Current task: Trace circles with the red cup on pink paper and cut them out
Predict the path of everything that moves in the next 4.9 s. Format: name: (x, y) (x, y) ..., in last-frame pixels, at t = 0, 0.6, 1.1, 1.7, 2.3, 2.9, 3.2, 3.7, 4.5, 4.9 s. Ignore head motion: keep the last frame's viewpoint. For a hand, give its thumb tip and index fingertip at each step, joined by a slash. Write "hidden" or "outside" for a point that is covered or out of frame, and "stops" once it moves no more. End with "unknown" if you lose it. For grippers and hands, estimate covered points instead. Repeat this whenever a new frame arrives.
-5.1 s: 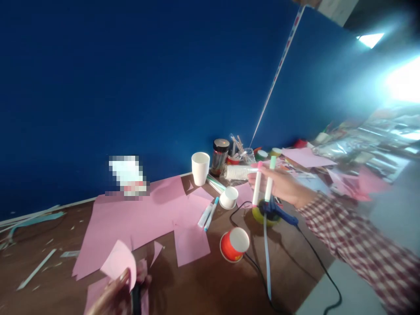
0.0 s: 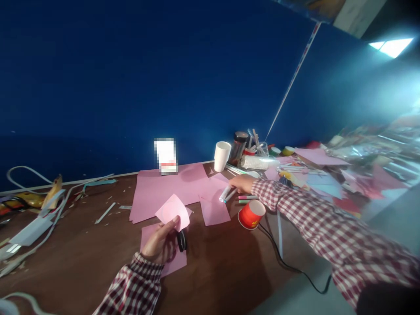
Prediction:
blue and black capped markers: (227, 193) (223, 194) (220, 189) (223, 193) (212, 172) stops
red paper cup: (251, 214) (251, 214) (251, 214) (251, 214) (251, 214) (251, 214) (251, 214) (251, 209) (238, 189) (240, 187)
right hand: (238, 191)/(233, 192) (232, 197)/(225, 193) (223, 189)/(221, 189) (234, 199)/(228, 191) (214, 177)/(215, 173) (211, 172)/(213, 170) (234, 186)/(231, 171) (250, 203)/(254, 192) (236, 182)/(237, 177) (241, 184)/(238, 173)

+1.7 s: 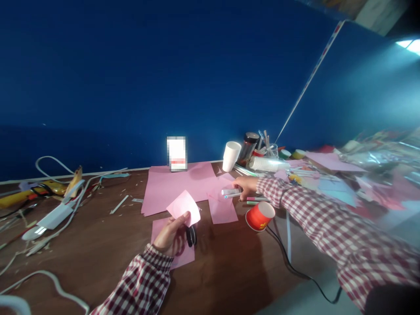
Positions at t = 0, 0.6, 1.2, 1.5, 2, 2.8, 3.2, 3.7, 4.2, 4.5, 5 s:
blue and black capped markers: (231, 192) (221, 171) stops
red paper cup: (260, 216) (260, 216) (260, 216) (260, 216) (259, 210) (246, 189) (249, 187) stops
small pink paper with traced circle: (184, 207) (184, 207) (184, 208) (183, 207) (183, 207) (183, 207) (183, 207) (182, 208) (177, 204) (177, 206) (172, 203)
black-handled scissors: (190, 234) (190, 235) (190, 235) (190, 234) (191, 235) (191, 235) (191, 235) (188, 235) (187, 229) (194, 216) (198, 210)
left hand: (190, 213)/(190, 212) (191, 213)/(191, 213) (191, 214)/(192, 214) (190, 213)/(190, 210) (190, 214)/(189, 214) (190, 214)/(187, 213) (190, 214)/(188, 212) (189, 213)/(191, 212) (184, 210)/(186, 213) (185, 211)/(184, 213) (178, 207)/(176, 209)
right hand: (242, 199)/(236, 191) (222, 176)/(223, 173) (220, 171)/(221, 169) (245, 185)/(242, 171) (260, 204)/(264, 193) (245, 182)/(246, 177) (250, 184)/(247, 173) (192, 225)/(193, 220) (188, 229)/(187, 224) (189, 230)/(190, 215) (193, 221)/(195, 206)

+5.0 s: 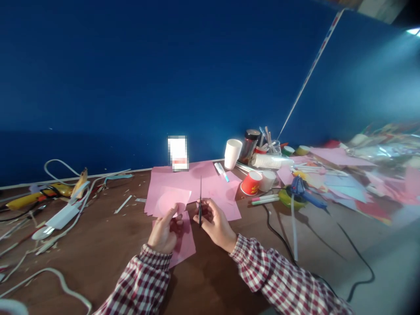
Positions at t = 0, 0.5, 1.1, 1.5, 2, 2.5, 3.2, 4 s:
black-handled scissors: (200, 208) (202, 212) (241, 184) (262, 170) (283, 155) (205, 210) (196, 222) (195, 221)
left hand: (179, 205)/(178, 208) (182, 207)/(179, 212) (182, 207)/(181, 210) (183, 206)/(181, 210) (183, 206)/(181, 209) (181, 206)/(181, 209) (183, 208)/(183, 209) (186, 210)/(188, 210)

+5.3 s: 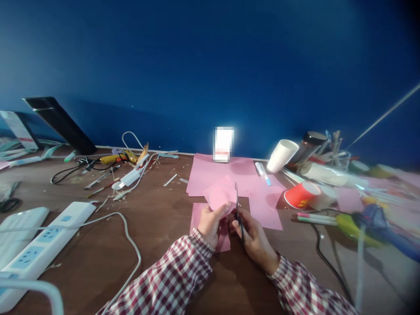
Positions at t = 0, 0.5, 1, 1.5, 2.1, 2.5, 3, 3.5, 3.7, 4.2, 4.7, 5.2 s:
left hand: (233, 203)/(231, 206) (233, 203)/(230, 206) (232, 203)/(230, 205) (232, 202)/(230, 204) (230, 200)/(229, 204) (232, 201)/(231, 201) (233, 200)/(232, 200) (231, 201)/(229, 199) (229, 199)/(227, 199) (231, 201)/(230, 200) (229, 200)/(227, 198) (228, 199)/(226, 198)

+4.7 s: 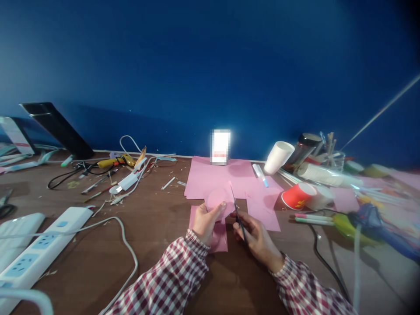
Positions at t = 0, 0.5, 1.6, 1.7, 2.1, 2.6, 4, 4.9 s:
left hand: (226, 202)/(225, 201) (225, 202)/(224, 200) (226, 202)/(225, 201) (225, 202)/(224, 201) (226, 202)/(224, 201) (225, 203)/(224, 201) (227, 203)/(224, 202) (227, 201)/(225, 211)
right hand: (235, 224)/(230, 215) (234, 224)/(229, 216) (234, 223)/(230, 218) (234, 223)/(230, 218) (234, 223)/(230, 217) (235, 224)/(231, 217) (237, 224)/(232, 218) (226, 224)/(223, 214)

